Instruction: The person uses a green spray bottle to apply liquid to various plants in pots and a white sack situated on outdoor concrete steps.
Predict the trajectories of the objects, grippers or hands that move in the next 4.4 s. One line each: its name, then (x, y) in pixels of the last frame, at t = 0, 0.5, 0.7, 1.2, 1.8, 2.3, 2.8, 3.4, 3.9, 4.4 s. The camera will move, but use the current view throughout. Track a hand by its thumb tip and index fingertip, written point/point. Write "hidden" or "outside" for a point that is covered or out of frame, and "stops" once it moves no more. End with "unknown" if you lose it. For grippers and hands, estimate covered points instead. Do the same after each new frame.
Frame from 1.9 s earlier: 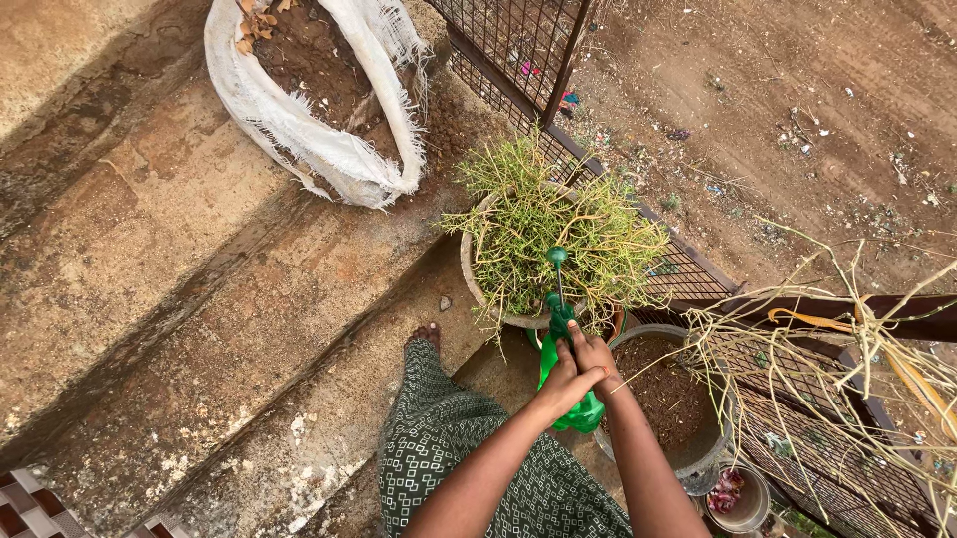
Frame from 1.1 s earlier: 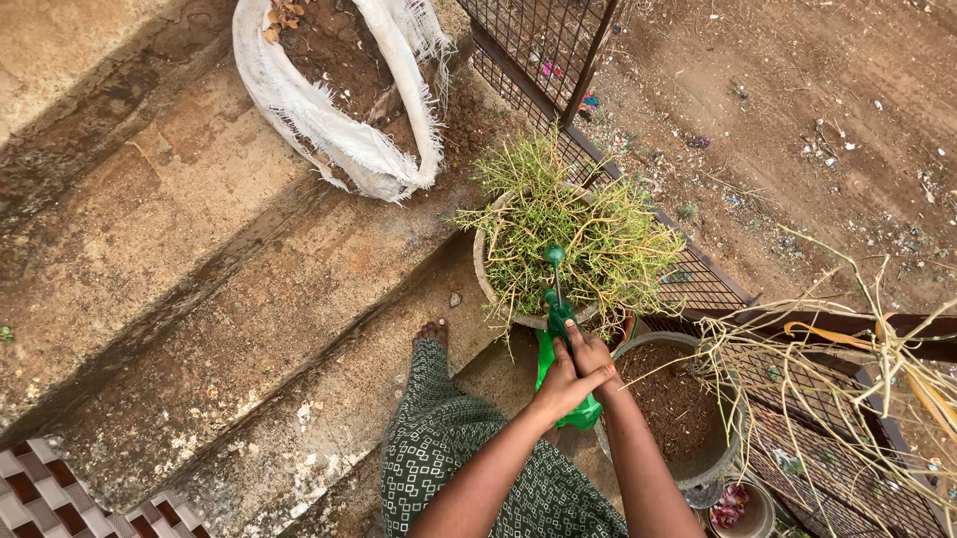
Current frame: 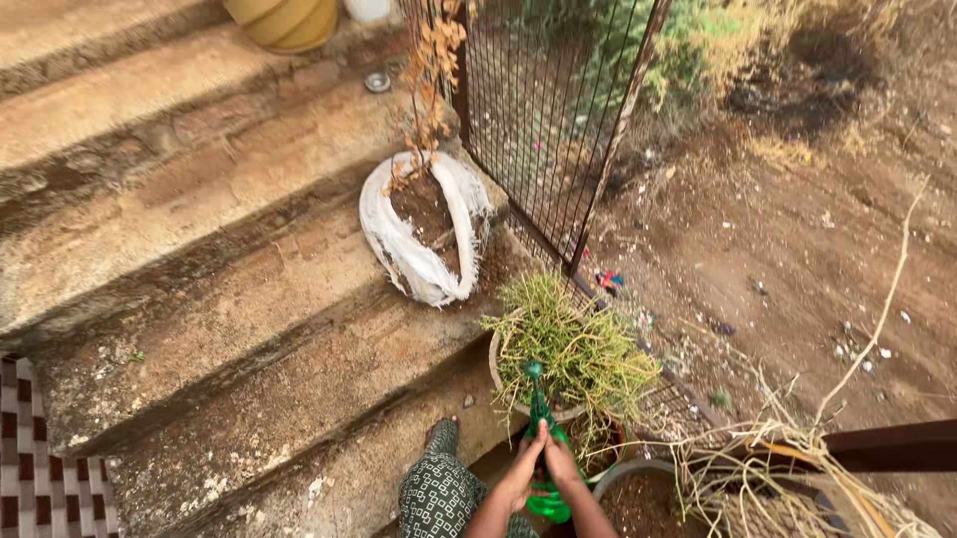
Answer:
green pump spray bottle: (544, 456) (519, 421) (518, 424) (540, 447) (527, 453) (466, 465) (391, 466) (351, 448) (353, 430) (342, 423)
left hand: (546, 424)/(547, 436) (518, 389)/(524, 388) (517, 393)/(524, 390) (528, 405)/(536, 401) (516, 436)/(523, 426) (472, 460)/(458, 455) (405, 491)/(391, 469) (373, 468)/(370, 443) (368, 451)/(363, 429) (367, 449)/(363, 438)
right hand: (539, 414)/(528, 433) (511, 395)/(495, 406) (509, 395)/(495, 406) (524, 396)/(517, 413) (523, 414)/(513, 422) (462, 464)/(467, 455) (412, 466)/(421, 433) (331, 434)/(353, 426) (346, 413)/(358, 416) (308, 403)/(328, 420)

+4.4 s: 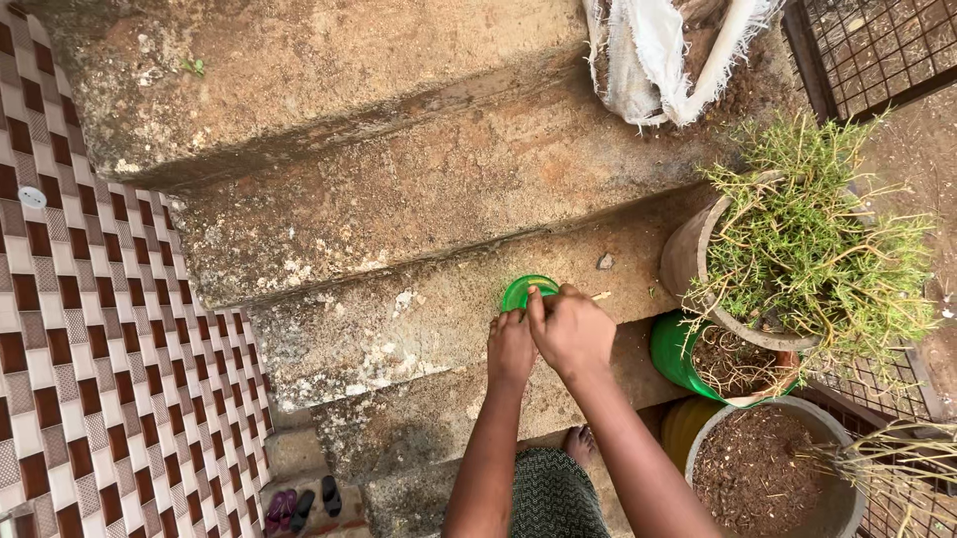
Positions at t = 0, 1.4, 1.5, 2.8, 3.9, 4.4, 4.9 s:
left hand: (530, 327)/(526, 312) (535, 324)/(532, 303) (534, 325)/(531, 305) (537, 327)/(532, 299) (529, 335)/(527, 301) (529, 348)/(530, 314) (529, 340)/(527, 307)

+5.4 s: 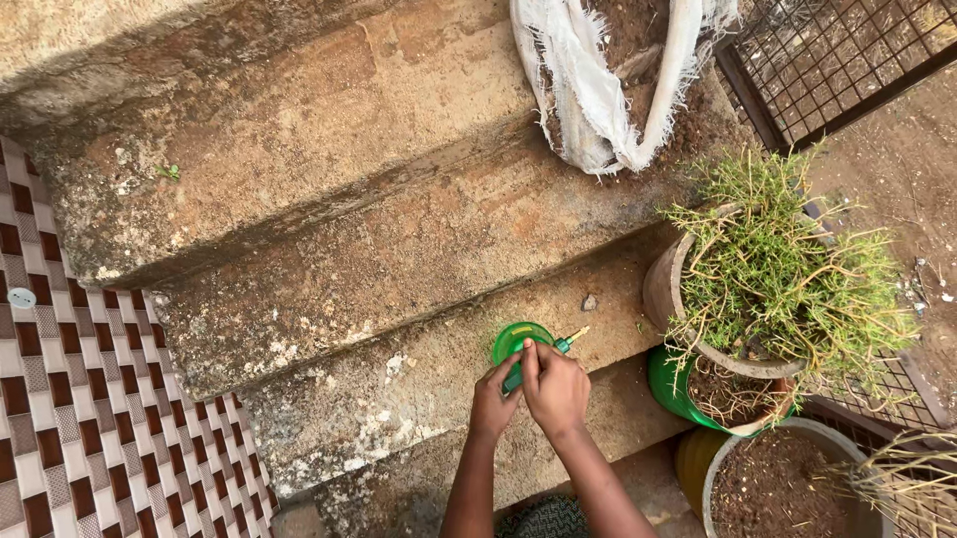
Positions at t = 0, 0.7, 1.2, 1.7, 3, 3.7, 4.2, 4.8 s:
left hand: (524, 387)/(518, 353) (526, 382)/(516, 353) (517, 379)/(512, 357) (518, 386)/(508, 356) (518, 366)/(513, 352) (524, 383)/(515, 357) stops
right hand: (528, 345)/(530, 364) (519, 342)/(526, 351) (510, 349)/(514, 360) (506, 351)/(513, 359) (500, 348)/(514, 358) (514, 356)/(518, 371) stops

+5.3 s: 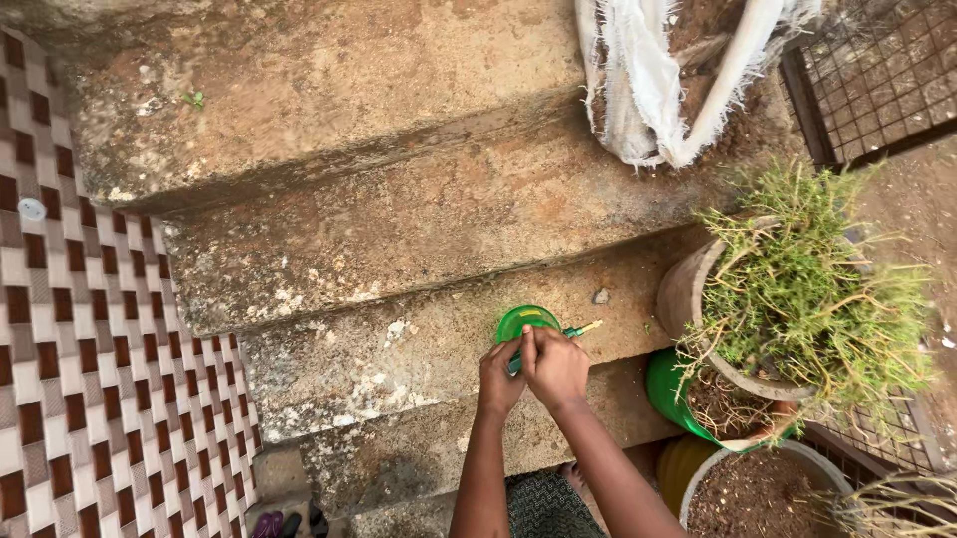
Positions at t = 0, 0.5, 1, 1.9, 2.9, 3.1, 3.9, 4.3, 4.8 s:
green pump spray bottle: (529, 336) (539, 333) (543, 336) (548, 335) (550, 345) (553, 339) (559, 343) (550, 357) (669, 487)
left hand: (528, 358)/(526, 336) (533, 357)/(529, 334) (535, 363)/(522, 332) (541, 361)/(537, 338) (543, 369)/(532, 338) (530, 356)/(525, 336) (527, 374)/(517, 334) (558, 398)/(544, 369) (717, 491)/(680, 467)
right hand: (526, 329)/(528, 341) (529, 335)/(533, 349) (525, 334)/(530, 356) (540, 326)/(542, 335) (544, 329)/(543, 341) (546, 330)/(540, 346) (545, 325)/(542, 332) (583, 396)/(576, 389) (705, 482)/(683, 463)

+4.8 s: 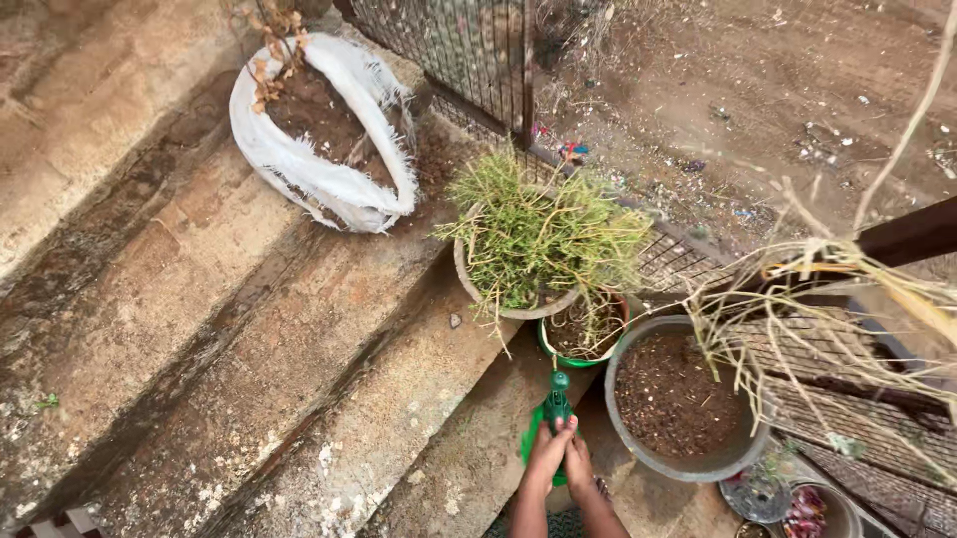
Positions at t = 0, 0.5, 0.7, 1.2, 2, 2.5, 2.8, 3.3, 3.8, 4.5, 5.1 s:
green pump spray bottle: (550, 435) (604, 446) (623, 464) (630, 448) (615, 465) (611, 463) (611, 463) (607, 461) (600, 439) (591, 444) (586, 436)
left hand: (573, 414)/(560, 413) (627, 383)/(633, 403) (633, 384)/(637, 400) (672, 380)/(661, 388) (651, 406)/(649, 410) (645, 405)/(642, 411) (645, 405)/(645, 411) (642, 406)/(640, 414) (627, 389)/(608, 387) (615, 390)/(604, 387) (608, 385)/(592, 385)
right hand: (561, 414)/(558, 409) (613, 386)/(606, 399) (624, 387)/(630, 399) (630, 369)/(641, 389) (611, 384)/(620, 401) (608, 384)/(619, 407) (608, 385)/(618, 405) (602, 385)/(614, 405) (585, 375)/(594, 393) (572, 377)/(582, 389) (571, 374)/(580, 387)

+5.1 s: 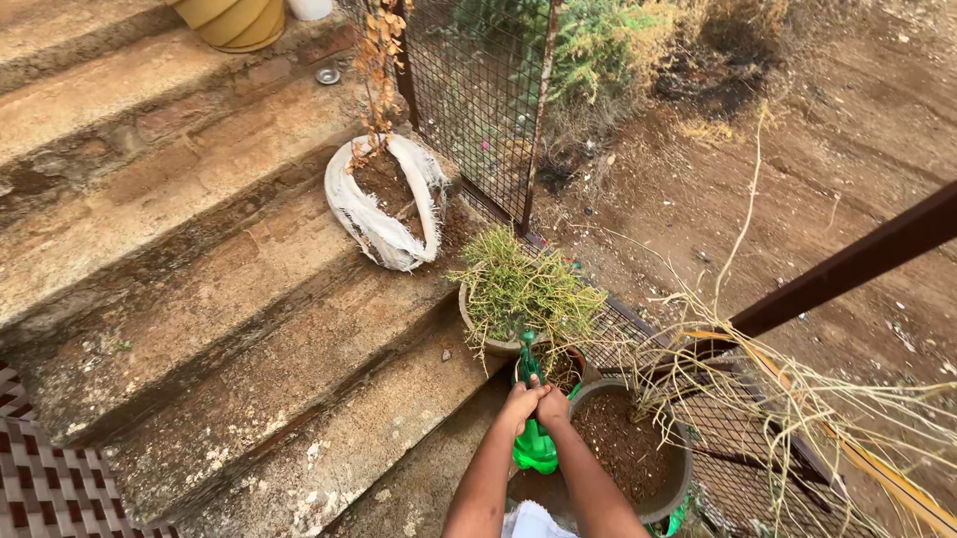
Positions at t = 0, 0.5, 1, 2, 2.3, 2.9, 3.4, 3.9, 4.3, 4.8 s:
green pump spray bottle: (534, 421) (569, 447) (622, 490) outside outside outside outside outside (590, 509) (574, 478)
left hand: (553, 378)/(544, 384) (603, 415)/(594, 413) (662, 499)/(652, 481) outside outside outside outside outside outside/(621, 510) (607, 501)/(597, 469)
right hand: (526, 366)/(535, 387) (579, 398)/(580, 419) (644, 463)/(629, 482) outside outside outside outside outside (617, 515)/(607, 509) (600, 467)/(593, 474)

